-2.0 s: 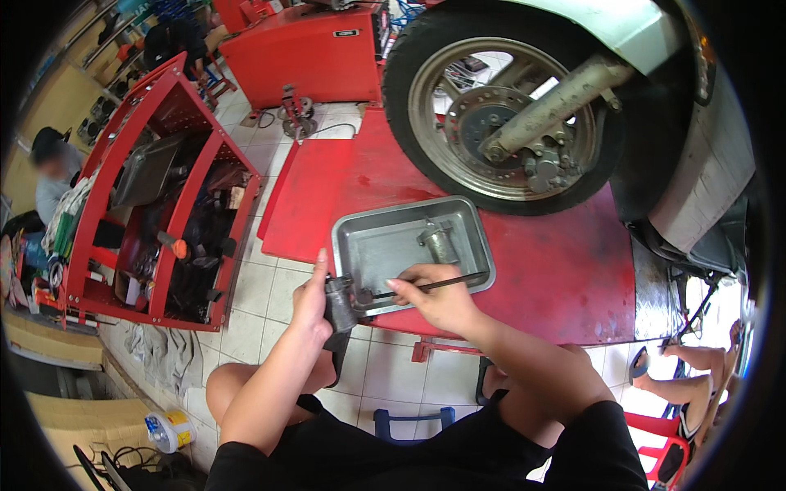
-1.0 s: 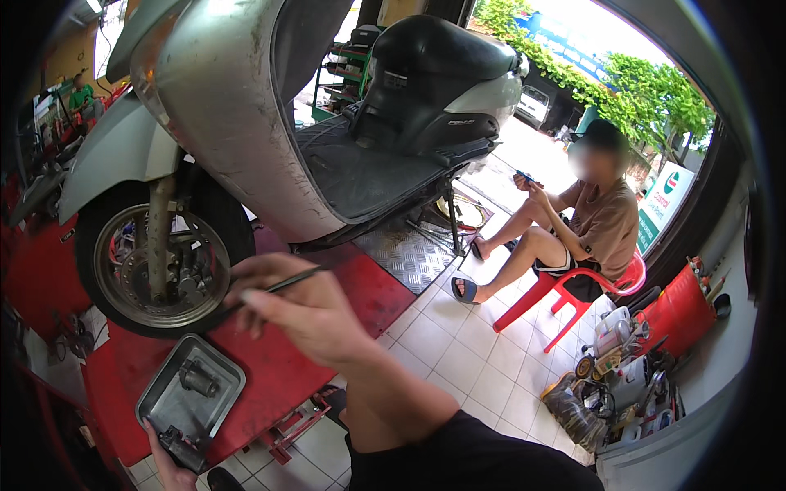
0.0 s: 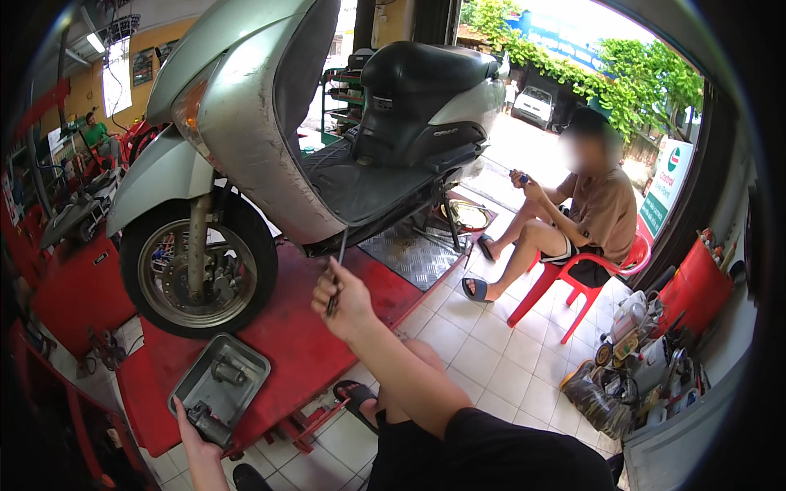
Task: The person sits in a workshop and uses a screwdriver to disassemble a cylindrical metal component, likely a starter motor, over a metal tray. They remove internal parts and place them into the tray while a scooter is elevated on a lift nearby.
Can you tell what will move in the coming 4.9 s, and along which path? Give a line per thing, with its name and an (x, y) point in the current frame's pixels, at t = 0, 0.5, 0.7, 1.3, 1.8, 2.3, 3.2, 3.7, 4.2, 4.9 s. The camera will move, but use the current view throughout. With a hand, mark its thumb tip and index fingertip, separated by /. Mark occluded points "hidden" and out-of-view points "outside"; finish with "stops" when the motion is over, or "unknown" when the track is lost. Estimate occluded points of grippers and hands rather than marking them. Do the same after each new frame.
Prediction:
long black screwdriver: (338, 270) (386, 228) (427, 208) (319, 277) (260, 346) (250, 378) (270, 404) (268, 405) (262, 402) (270, 394)
dark starter motor housing: (210, 426) (211, 435) (212, 434) (223, 433) (220, 432) (220, 422) (254, 418) (249, 417) (244, 415) (250, 407)
metal motor end cap: hidden hidden hidden hidden hidden hidden (144, 396) (198, 415) (201, 395) (211, 429)
left hand: (169, 395)/(194, 404) (177, 403)/(199, 416) (180, 403)/(202, 416) (188, 402)/(216, 412) (182, 401)/(208, 408) (177, 401)/(207, 401) (154, 388)/(145, 392) (211, 418)/(191, 413) (210, 400)/(193, 392) (219, 434)/(205, 426)
right hand: (334, 257)/(320, 263) (388, 220)/(374, 225) (414, 210)/(393, 213) (313, 270)/(300, 287) (244, 357)/(241, 363) (233, 385)/(242, 391) (263, 430)/(276, 413) (261, 430)/(274, 413) (256, 427)/(272, 411) (261, 419)/(275, 404)

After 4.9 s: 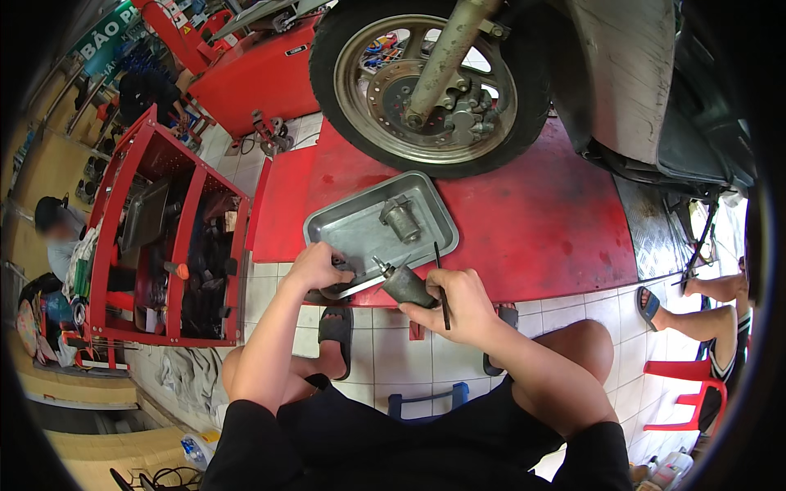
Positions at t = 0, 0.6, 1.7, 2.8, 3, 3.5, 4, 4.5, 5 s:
long black screwdriver: (442, 287) (439, 283) (437, 281) (459, 270) (454, 278) (447, 262) (464, 292) hidden hidden
dark starter motor housing: (408, 287) (404, 283) (404, 282) (419, 265) (420, 277) (389, 278) (399, 289) (375, 290) (373, 281)
metal motor end cap: (343, 269) (348, 252) (337, 237) (338, 263) stops
motor armature with shaft: (383, 268) (382, 266) (383, 266) (404, 242) (403, 252) (395, 276) (408, 290) (385, 293) (390, 279)
left hand: (348, 278)/(339, 260) (356, 261)/(342, 245) (344, 233)/(340, 225) (350, 228)/(350, 225) (397, 261)/(416, 267) (408, 287)/(398, 264) (409, 298)/(401, 267) (391, 295)/(382, 271) (392, 285)/(389, 269)
right hand: (411, 310)/(439, 301) (406, 305)/(439, 297) (407, 301)/(439, 297) (421, 283)/(454, 286) (414, 297)/(439, 292) (449, 266)/(450, 273) (441, 285)/(441, 268) (384, 304)/(402, 290) (383, 285)/(401, 284)

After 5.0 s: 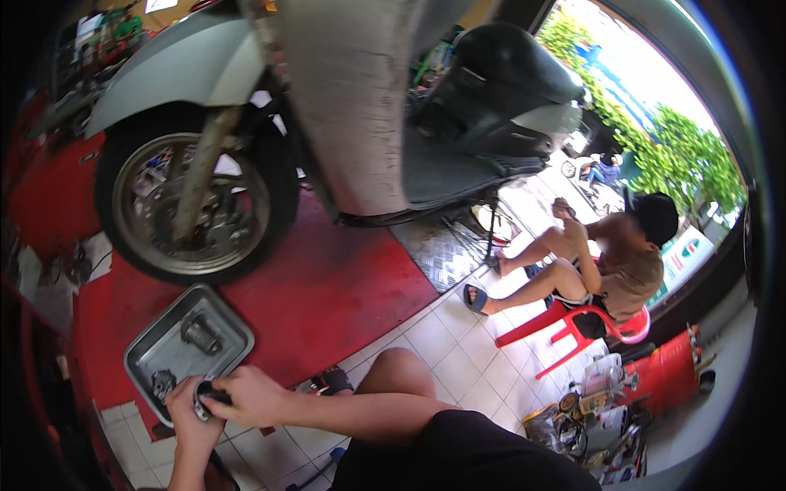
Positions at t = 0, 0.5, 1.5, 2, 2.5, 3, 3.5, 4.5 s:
long black screwdriver: hidden hidden (247, 340) (182, 342) (182, 334) (180, 336) (266, 353) (258, 347)
dark starter motor housing: (203, 400) (197, 449) (111, 410) (92, 413) (89, 412) (92, 405) (136, 379) (157, 361)
motor armature with shaft: (215, 394) (256, 423) (227, 364) (206, 369) (199, 361) (191, 355) stops
left hand: (219, 398)/(210, 386) (245, 452)/(242, 434) (150, 408)/(138, 387) (135, 404)/(121, 386) (132, 404)/(119, 388) (138, 393)/(124, 379) (158, 382)/(145, 363) (154, 368)/(144, 348)
right hand: (211, 402)/(226, 395) (245, 434)/(259, 425) (225, 351)/(247, 355) (185, 359)/(207, 349) (177, 350)/(196, 335) (176, 358)/(196, 344) (253, 373)/(267, 365) (262, 368)/(266, 360)

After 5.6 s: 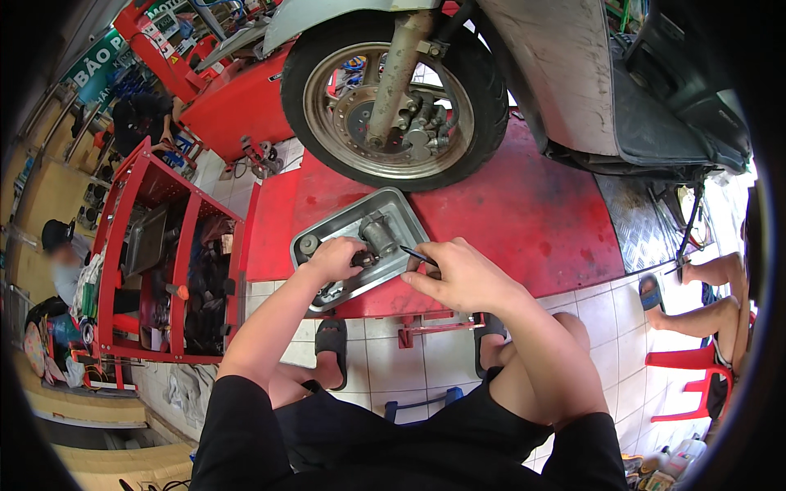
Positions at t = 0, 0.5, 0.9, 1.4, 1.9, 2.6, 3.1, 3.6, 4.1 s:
long black screwdriver: (420, 257) (421, 258) (416, 262) (419, 260) (445, 207) (451, 187) (409, 221) (344, 300) (356, 299)
motor armature with shaft: (365, 259) (354, 276) (344, 267) (341, 270) (350, 256) hidden hidden hidden hidden
silver starter motor: (378, 234) (378, 234) (378, 234) (378, 234) (378, 234) (376, 240) (341, 269) (294, 262) (303, 276)
left hand: (357, 271)/(362, 254) (351, 287)/(352, 271) (346, 279)/(334, 270) (343, 283)/(329, 267) (361, 259)/(347, 245) (372, 228)/(370, 227) (314, 237)/(352, 234) (274, 241)/(297, 234) (287, 256)/(318, 247)
right hand: (414, 278)/(422, 270) (416, 280)/(422, 269) (411, 284)/(417, 271) (414, 283)/(419, 263) (444, 211)/(448, 207) (457, 204)/(454, 199) (430, 225)/(422, 229) (383, 312)/(366, 306) (373, 307)/(371, 332)

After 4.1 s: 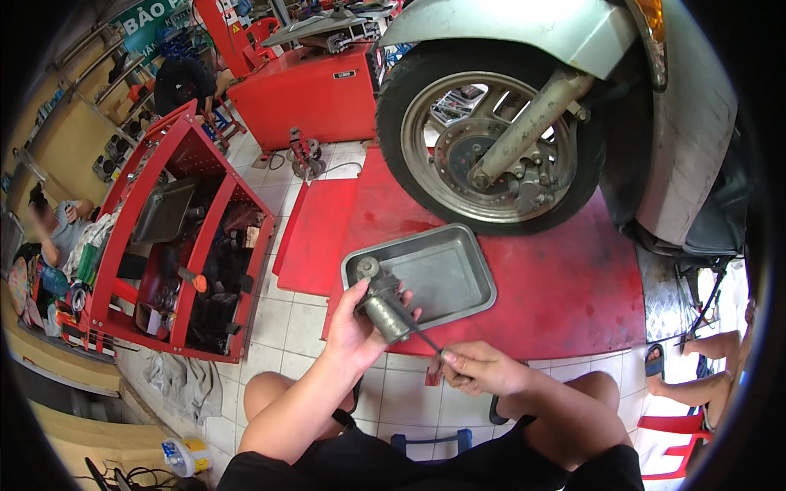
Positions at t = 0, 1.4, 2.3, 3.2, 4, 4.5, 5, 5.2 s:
long black screwdriver: (427, 340) (420, 329) (433, 368) (438, 369) (450, 346) (465, 344) (462, 340) (458, 339)
silver starter motor: (386, 311) (375, 317) (400, 322) (403, 322) (441, 295) (471, 295) (480, 292) (479, 291)
left hand: (360, 280)/(390, 276) (370, 281)/(379, 283) (409, 287)/(412, 294) (406, 282)/(418, 294) (440, 259)/(444, 268) (466, 264)/(467, 275) stops
right hand: (447, 353)/(434, 375) (437, 349)/(439, 361) (432, 386)/(421, 374) (433, 378)/(424, 369) (451, 343)/(440, 335) (463, 340)/(456, 332) (461, 333)/(455, 331) (457, 333)/(453, 330)

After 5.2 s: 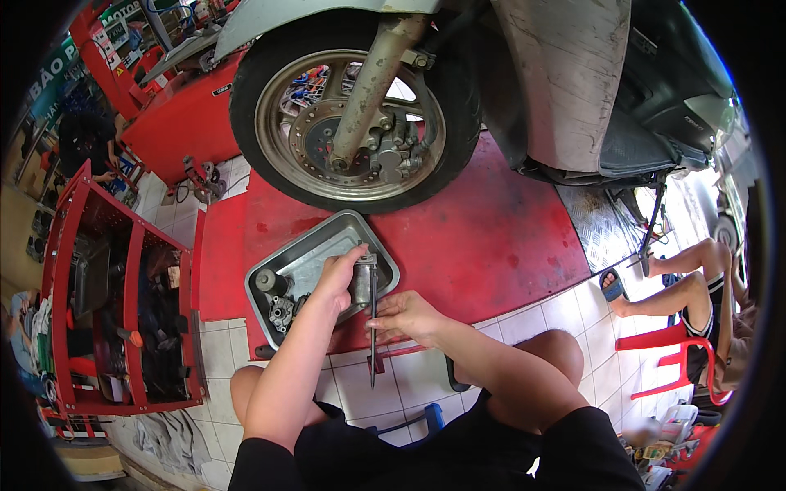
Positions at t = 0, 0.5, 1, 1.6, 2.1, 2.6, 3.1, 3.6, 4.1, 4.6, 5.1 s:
long black screwdriver: (373, 325) (374, 326) (380, 325) (371, 325) (370, 337) (370, 316) (383, 333) (386, 335) (389, 332) (394, 323) (374, 281)
silver starter motor: (362, 279) (361, 282) (361, 278) (355, 277) (357, 272) (353, 272) (362, 274) (364, 275) (365, 273) (357, 275) (311, 293)
left hand: (362, 245)/(367, 253) (361, 246)/(365, 256) (359, 243)/(364, 253) (357, 241)/(362, 251) (355, 238)/(358, 245) (357, 238)/(361, 242) (365, 238)/(365, 252) (366, 238)/(367, 251) (367, 240)/(369, 252) (354, 241)/(358, 255) (298, 256)/(305, 263)
right hand: (369, 321)/(367, 318) (372, 322)/(366, 318) (371, 318)/(369, 319) (367, 319)/(365, 317) (359, 317)/(369, 319) (369, 315)/(367, 310) (368, 319)/(378, 318) (371, 317)/(380, 318) (377, 313)/(381, 323) (381, 307)/(380, 315) (372, 270)/(369, 275)

